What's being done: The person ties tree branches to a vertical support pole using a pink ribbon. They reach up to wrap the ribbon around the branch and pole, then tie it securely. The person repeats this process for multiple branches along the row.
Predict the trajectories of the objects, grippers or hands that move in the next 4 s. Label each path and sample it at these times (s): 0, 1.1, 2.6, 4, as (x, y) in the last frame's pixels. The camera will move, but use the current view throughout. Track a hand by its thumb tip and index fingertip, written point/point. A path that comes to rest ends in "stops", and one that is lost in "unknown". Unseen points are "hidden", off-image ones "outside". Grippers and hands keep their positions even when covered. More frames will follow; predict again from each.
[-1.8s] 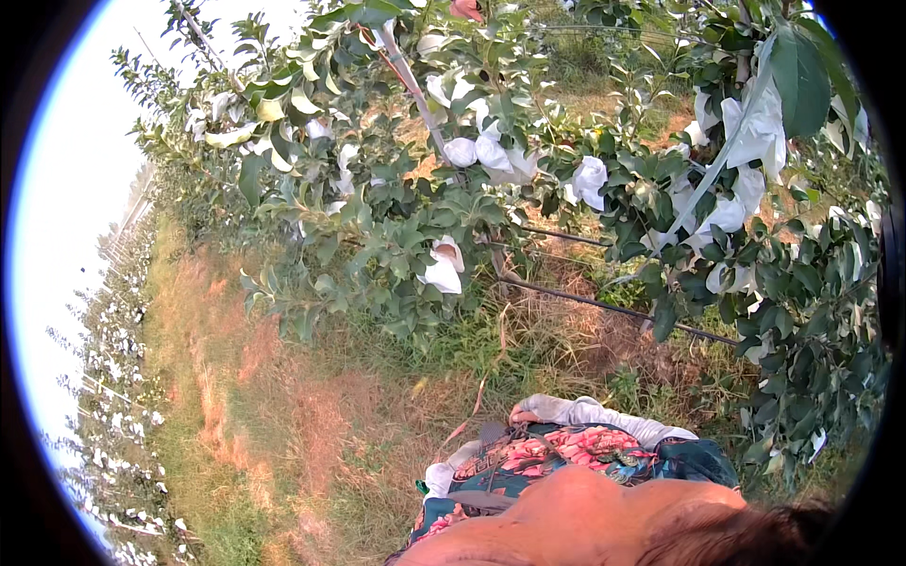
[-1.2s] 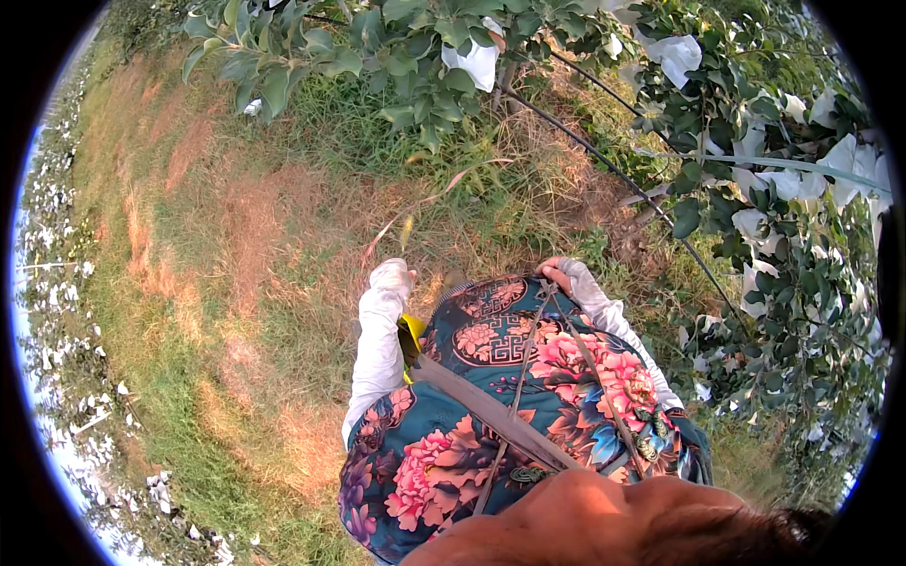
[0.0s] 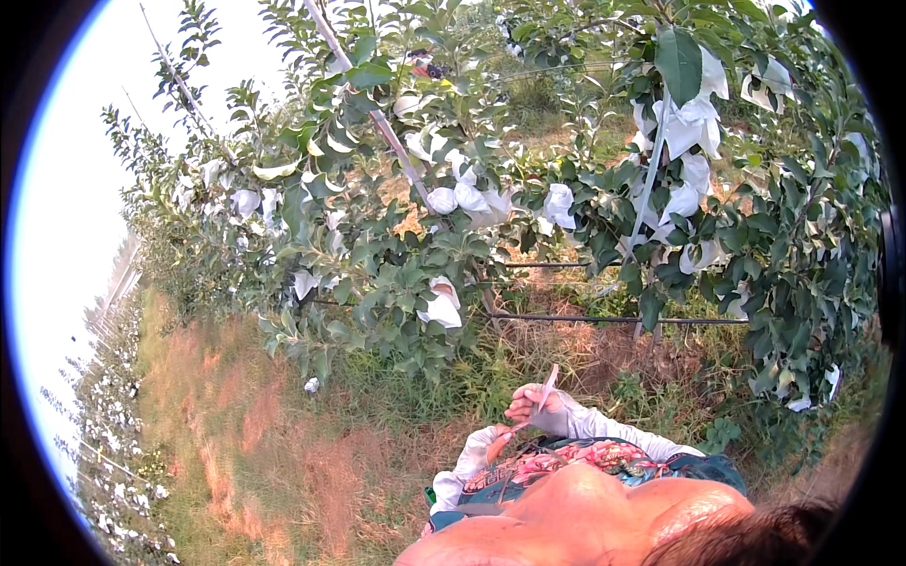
pink ribbon: (542, 399) (544, 369) (501, 405) (603, 311)
left hand: (507, 434)/(512, 435) (454, 453)/(453, 454) (494, 369)/(506, 378) (602, 305)/(604, 306)
right hand: (530, 394)/(514, 398) (660, 274)/(649, 280) (560, 435)/(562, 430) (614, 318)/(612, 318)

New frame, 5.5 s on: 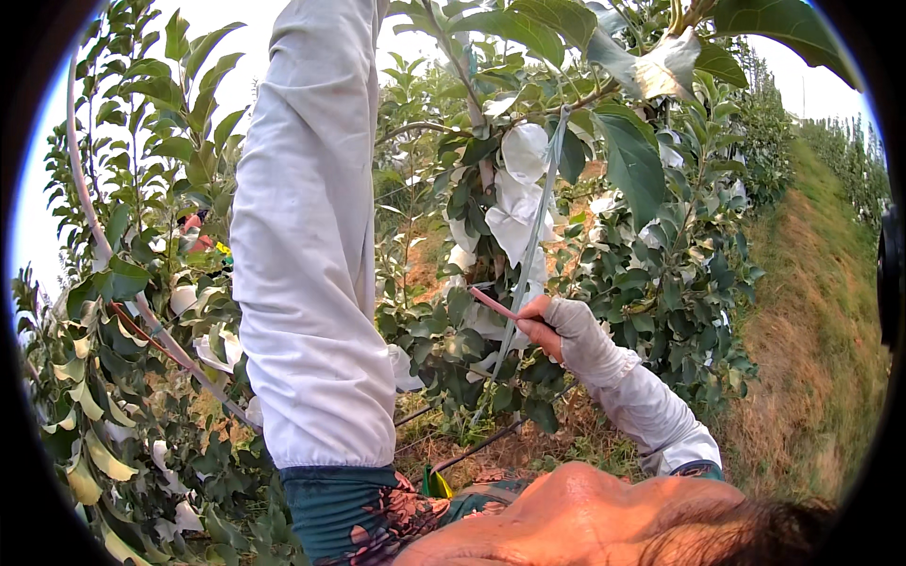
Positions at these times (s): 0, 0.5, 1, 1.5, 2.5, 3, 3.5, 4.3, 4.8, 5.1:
pink ribbon: (510, 316) (449, 244) (472, 179) (478, 180) (469, 200) (518, 256) (533, 231) (516, 235) (513, 225) (530, 204)
leafy apple tree branch: (456, 59) (400, 12) (419, 15) (420, 26) (417, 35) (432, 25) (432, 26) (439, 36) (433, 45) (441, 52)
right hand: (527, 327)/(524, 321) (390, 82)/(381, 74) outside outside outside outside outside outside outside outside

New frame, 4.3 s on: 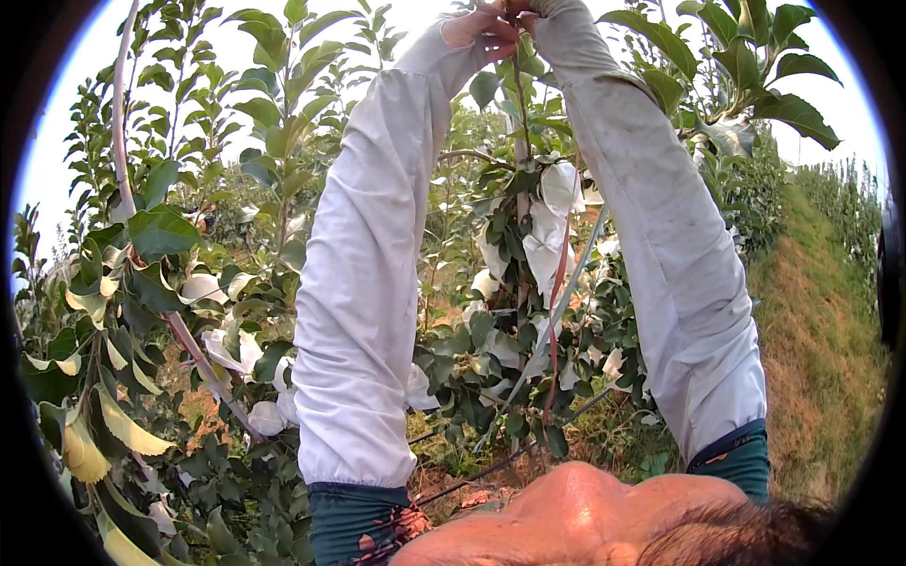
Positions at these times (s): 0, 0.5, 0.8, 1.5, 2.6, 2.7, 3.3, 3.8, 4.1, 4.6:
pink ribbon: (563, 255) (567, 243) (581, 227) (549, 209) (567, 214) (556, 211) (528, 214) (560, 210) (528, 203) (543, 206)
leafy apple tree branch: (518, 74) (518, 80) (522, 88) (523, 95) (522, 86) stops
left hand: (488, 8)/(510, 18) (515, 24)/(529, 27) (526, 30)/(535, 33) (521, 35)/(526, 34) (520, 28)/(522, 32) (522, 31)/(524, 34) outside/(516, 6) outside (496, 2)/(507, 8) (514, 24)/(510, 25)
right hand: (510, 18)/(499, 7) (524, 7)/(513, 2) (545, 36)/(542, 34) (548, 51)/(535, 48) outside outside (510, 5)/outside (514, 3)/outside stops

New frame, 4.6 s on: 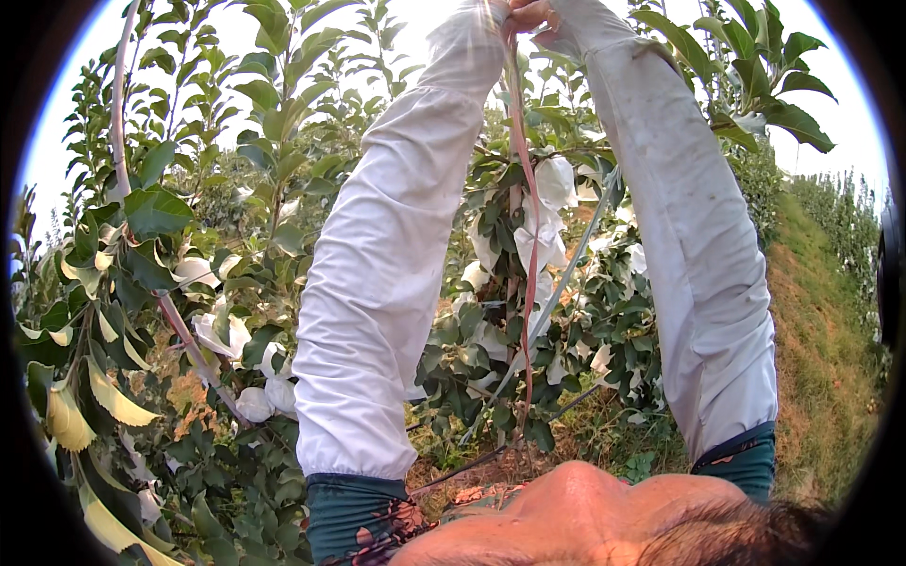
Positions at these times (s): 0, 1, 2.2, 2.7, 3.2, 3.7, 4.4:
pink ribbon: (535, 198) (527, 213) (485, 240) (493, 280) (454, 276) (438, 283) (460, 299)
leafy apple tree branch: (520, 78) (518, 81) (513, 29) (496, 23) hidden hidden hidden
left hand: (514, 19)/(510, 19) (490, 24)/(498, 27) (467, 110)/(482, 123) (490, 215)/(501, 226) (453, 260)/(458, 271) (435, 277)/(447, 287) (462, 301)/(470, 306)
right hand: outside outside (473, 44)/(457, 58) (492, 26)/(481, 38) (482, 19)/(488, 15) (536, 67)/(531, 53) (578, 163)/(566, 135)

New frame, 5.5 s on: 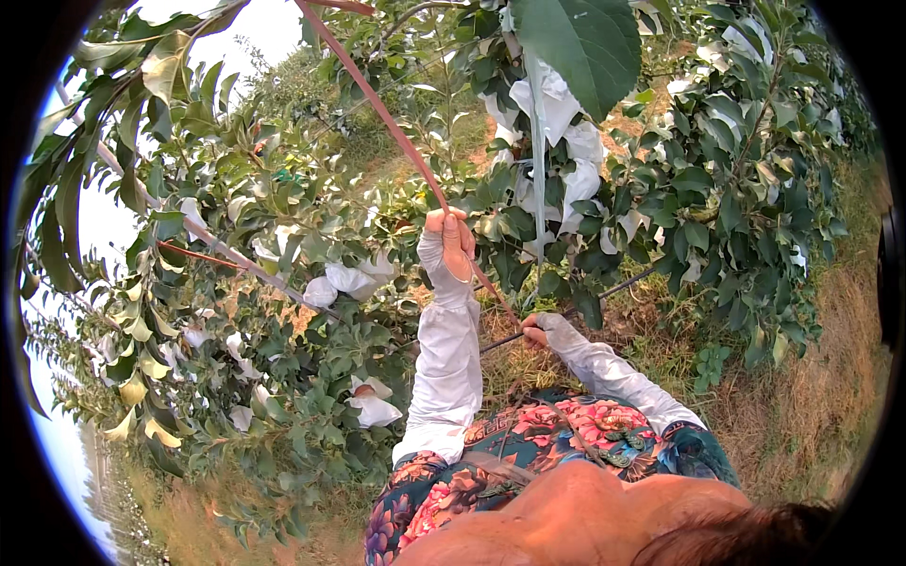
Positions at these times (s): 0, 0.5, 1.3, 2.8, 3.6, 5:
pink ribbon: (439, 198) (423, 177) (420, 213) (383, 167) (435, 183) (425, 174)
leafy apple tree branch: (191, 40) (192, 62) (196, 68) (186, 55) (156, 95) (172, 65)
left hand: (448, 215)/(460, 217) (452, 227)/(463, 230) (444, 256)/(458, 259) (401, 201)/(410, 203) (456, 221)/(467, 224) (481, 269)/(491, 275)
right hand: (526, 331)/(523, 331) (515, 342)/(509, 336) (522, 387)/(522, 388) (511, 403)/(509, 399) (554, 402)/(554, 394) (549, 363)/(540, 344)

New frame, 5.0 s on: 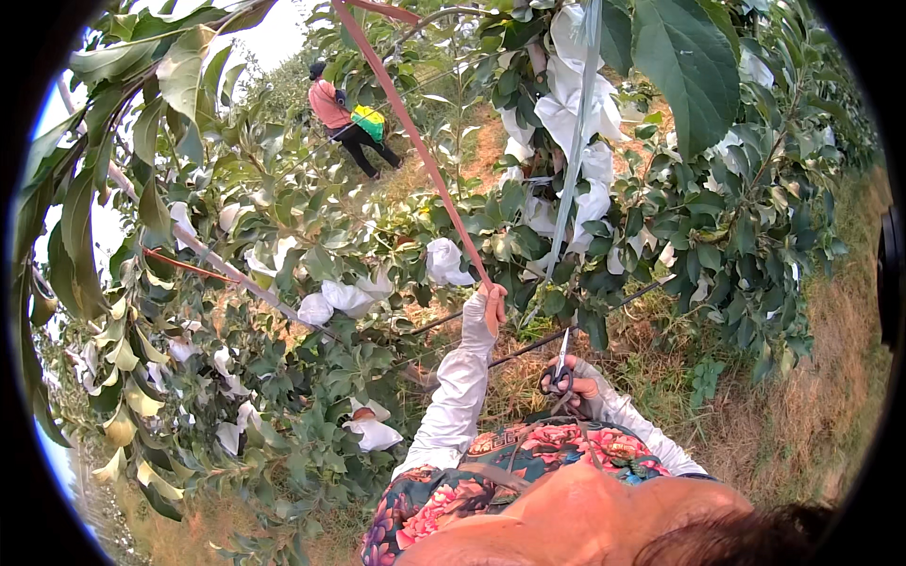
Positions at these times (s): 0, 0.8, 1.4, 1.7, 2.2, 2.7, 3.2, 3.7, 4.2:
pink ribbon: (439, 187) (482, 289) (474, 316) (435, 327) (512, 378) (447, 338) (456, 327) (497, 306) (545, 265)
black-handled scissors: (562, 362) (562, 379) (547, 395) (544, 393) (533, 408) (528, 412) (529, 400) (524, 400) (538, 406)
left hand: (494, 288)/(503, 294) (496, 377)/(497, 375) (488, 373)/(495, 383) (484, 351)/(493, 363) (485, 340)/(495, 351) (475, 335)/(488, 347) (503, 383)/(509, 384) (511, 390)/(516, 399) (499, 401)/(493, 390)
right hand: (563, 384)/(554, 365) (563, 385)/(558, 379) (554, 383)/(540, 401) (555, 376)/(534, 398) (536, 416)/(536, 410) (528, 420)/(528, 408) (527, 407)/(527, 401) (527, 412)/(526, 405) (536, 414)/(543, 403)

